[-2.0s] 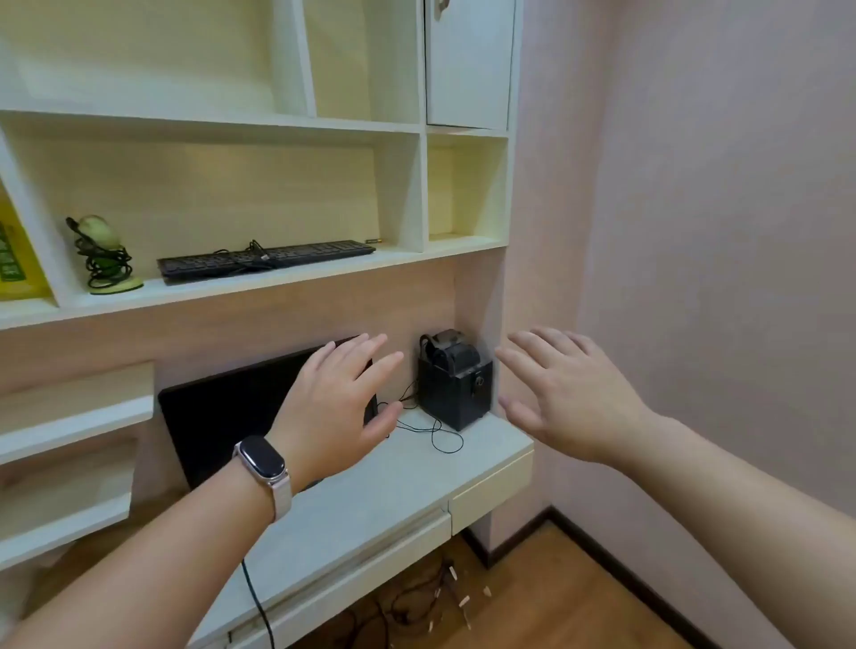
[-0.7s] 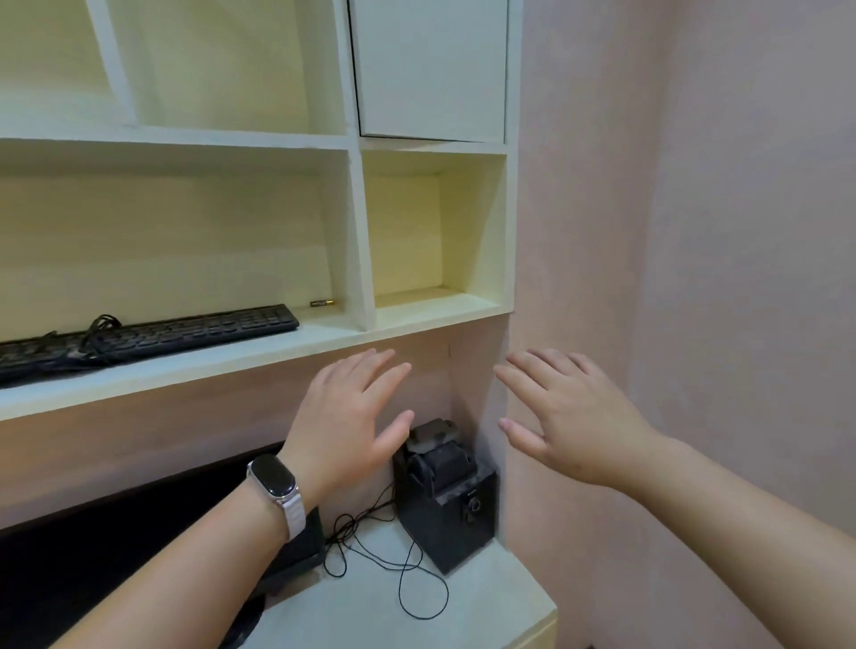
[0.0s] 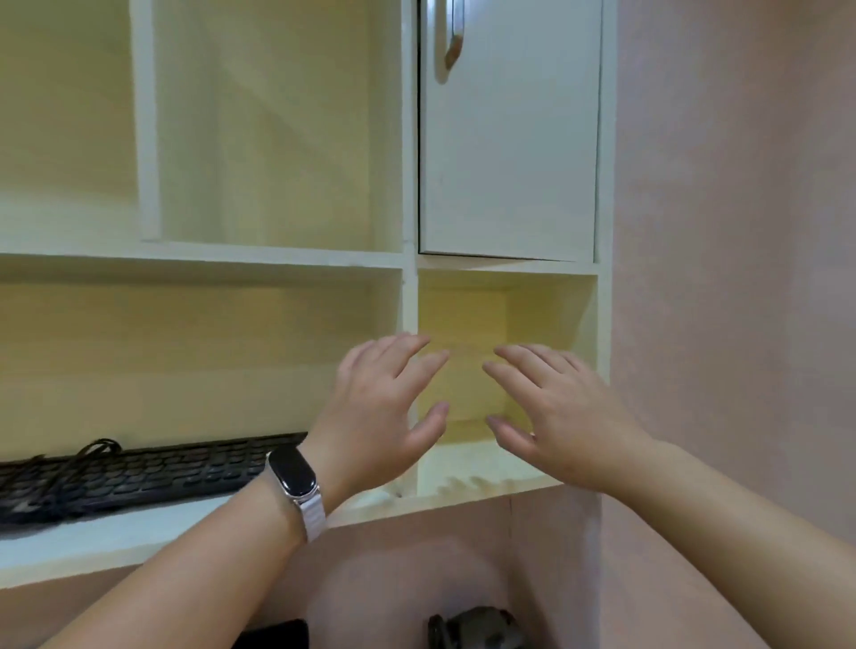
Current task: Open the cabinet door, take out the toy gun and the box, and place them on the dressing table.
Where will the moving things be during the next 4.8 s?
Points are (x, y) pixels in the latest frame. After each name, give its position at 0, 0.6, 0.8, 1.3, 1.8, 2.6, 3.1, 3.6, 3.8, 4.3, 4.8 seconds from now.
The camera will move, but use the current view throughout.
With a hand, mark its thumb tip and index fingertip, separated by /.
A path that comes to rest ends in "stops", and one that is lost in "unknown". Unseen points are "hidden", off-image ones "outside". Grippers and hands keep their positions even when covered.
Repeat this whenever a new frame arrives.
white cabinet door: (508, 120) (508, 120) (508, 120) (537, 67) (592, 36) (708, 36) (701, 108) stops
white and purple toy gun: hidden hidden hidden hidden (459, 205) (459, 205) (459, 205) (459, 205) (456, 208) (457, 201) (544, 145)
light blue box: hidden hidden hidden hidden (441, 224) (441, 224) (441, 224) hidden hidden hidden (481, 210)
left hand: (441, 405)/(440, 359) (399, 297)/(392, 259) (403, 307)/(391, 256) (407, 308)/(396, 254) (408, 313)/(391, 262) (409, 292)/(389, 263) (424, 294)/(414, 248) (474, 223)/(448, 217) (467, 213)/(437, 213) (464, 197)/(451, 201) (463, 207)/(462, 194)
right hand: (493, 419)/(495, 373) (446, 268)/(436, 228) (430, 259)/(424, 227) (435, 246)/(439, 230) (529, 224)/(524, 202) (790, 216)/(799, 194) (605, 254)/(615, 243) (490, 229)/(489, 204) (467, 236)/(472, 219) (476, 230)/(467, 232) (539, 198)/(544, 187)

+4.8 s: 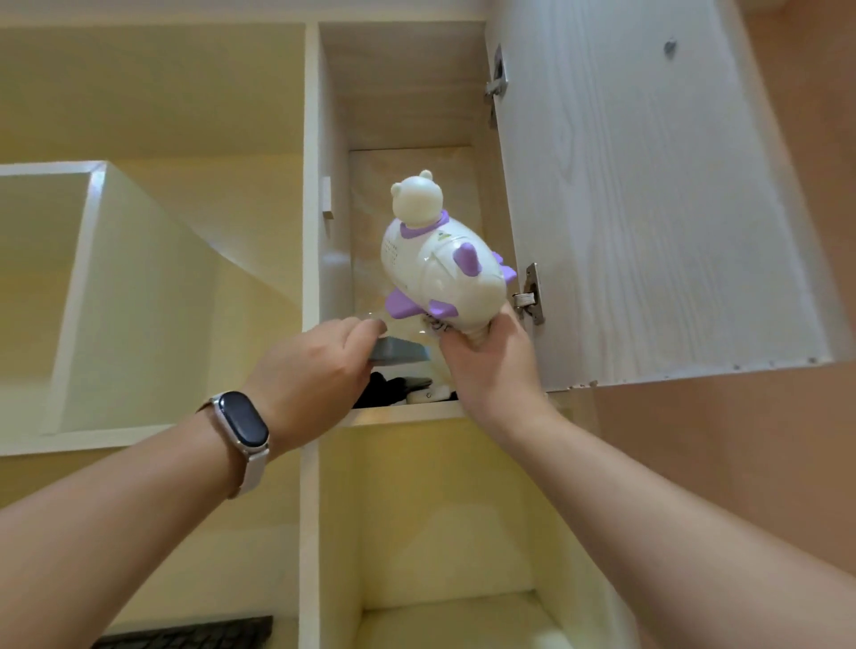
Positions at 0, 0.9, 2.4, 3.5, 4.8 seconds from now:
white and purple toy gun: (444, 274) (468, 457) hidden hidden hidden
light blue box: (396, 351) (348, 463) hidden hidden hidden
left hand: (358, 356)/(364, 339) (335, 538)/(316, 501) unknown
right hand: (449, 331)/(452, 318) (458, 523)/(443, 525) unknown

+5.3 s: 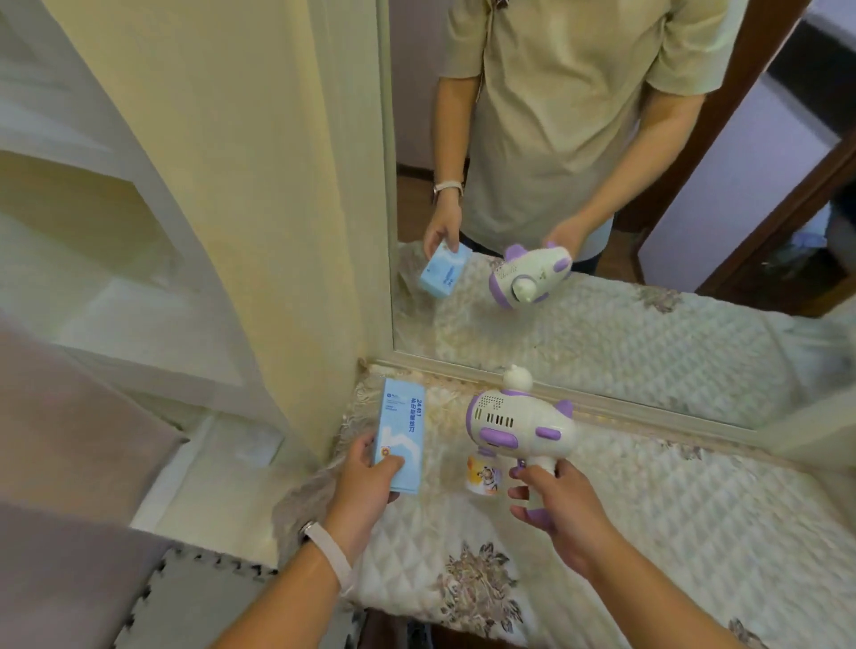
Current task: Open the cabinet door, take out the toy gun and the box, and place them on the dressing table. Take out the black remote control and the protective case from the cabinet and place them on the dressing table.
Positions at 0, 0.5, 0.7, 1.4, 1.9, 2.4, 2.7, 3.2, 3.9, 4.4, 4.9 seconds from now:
white and purple toy gun: (519, 427) (478, 409) (477, 413) (463, 406) (463, 406) (463, 406) (463, 406) hidden hidden hidden hidden
left hand: (400, 457)/(388, 435) (396, 443)/(390, 421) (399, 440)/(394, 420) (410, 472)/(391, 443) (464, 579)/(431, 541) outside unknown
right hand: (517, 474)/(520, 463) (470, 446)/(473, 437) (470, 442)/(471, 440) (511, 454)/(506, 439) (524, 534)/(500, 491) outside outside unknown

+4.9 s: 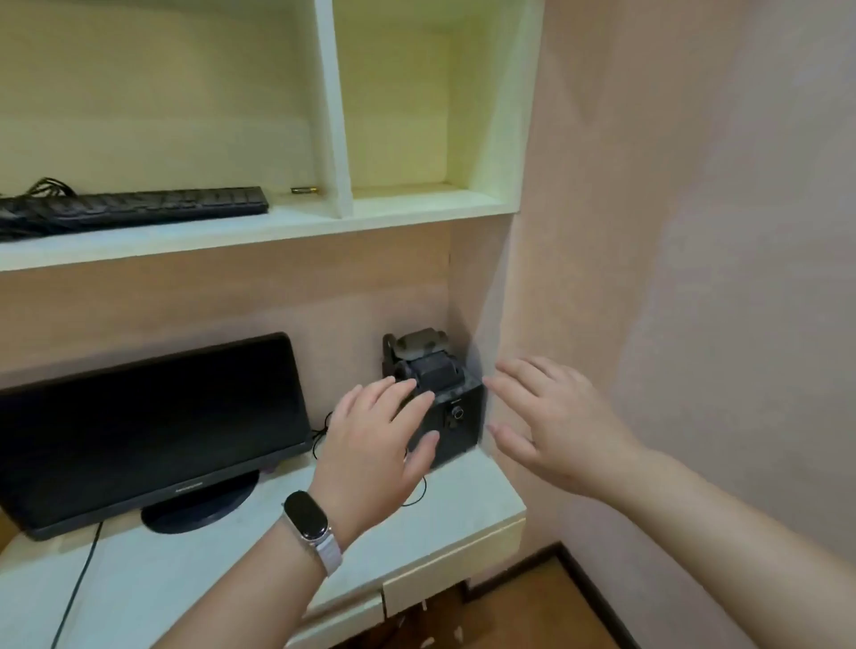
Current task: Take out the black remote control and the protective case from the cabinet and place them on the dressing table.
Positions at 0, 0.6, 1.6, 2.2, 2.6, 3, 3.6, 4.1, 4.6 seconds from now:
flat black protective case: hidden outside outside outside outside outside outside outside (403, 25)
left hand: (431, 433)/(425, 399) (422, 186)/(410, 159) outside outside outside outside outside outside (396, 59)/(394, 37)
right hand: (494, 421)/(493, 382) (472, 172)/(471, 149) outside outside outside outside outside outside (468, 36)/(472, 13)

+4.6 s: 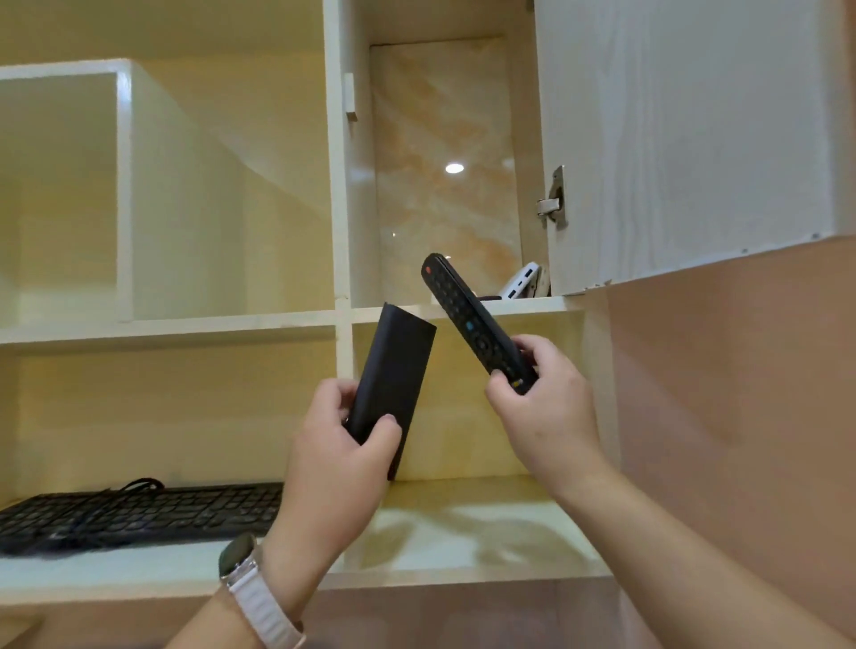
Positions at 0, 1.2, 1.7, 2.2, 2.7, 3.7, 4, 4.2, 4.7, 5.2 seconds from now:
flat black protective case: (391, 388) outside hidden hidden hidden hidden hidden hidden hidden hidden
black remote control: (479, 324) outside hidden hidden hidden hidden hidden hidden hidden hidden
left hand: (389, 416)/(380, 399) outside unknown
right hand: (496, 372)/(495, 353) outside unknown

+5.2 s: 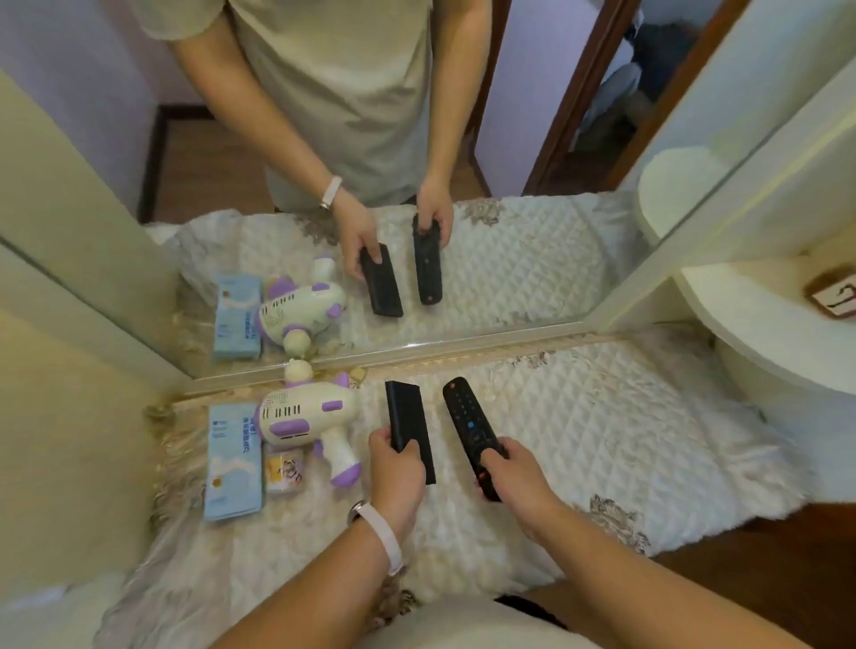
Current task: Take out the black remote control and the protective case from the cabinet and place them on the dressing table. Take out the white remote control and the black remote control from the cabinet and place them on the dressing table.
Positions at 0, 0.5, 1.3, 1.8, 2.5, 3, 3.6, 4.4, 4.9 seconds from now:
flat black protective case: (409, 431) (403, 414) (403, 425) (403, 425) hidden hidden hidden hidden hidden
black remote control: (475, 435) (444, 411) (480, 412) (492, 463) hidden hidden hidden hidden hidden
left hand: (410, 443)/(401, 430) (402, 432)/(392, 414) (431, 490)/(402, 467) outside unknown
right hand: (487, 457)/(477, 456) (454, 438)/(450, 433) (464, 423)/(457, 416) outside unknown

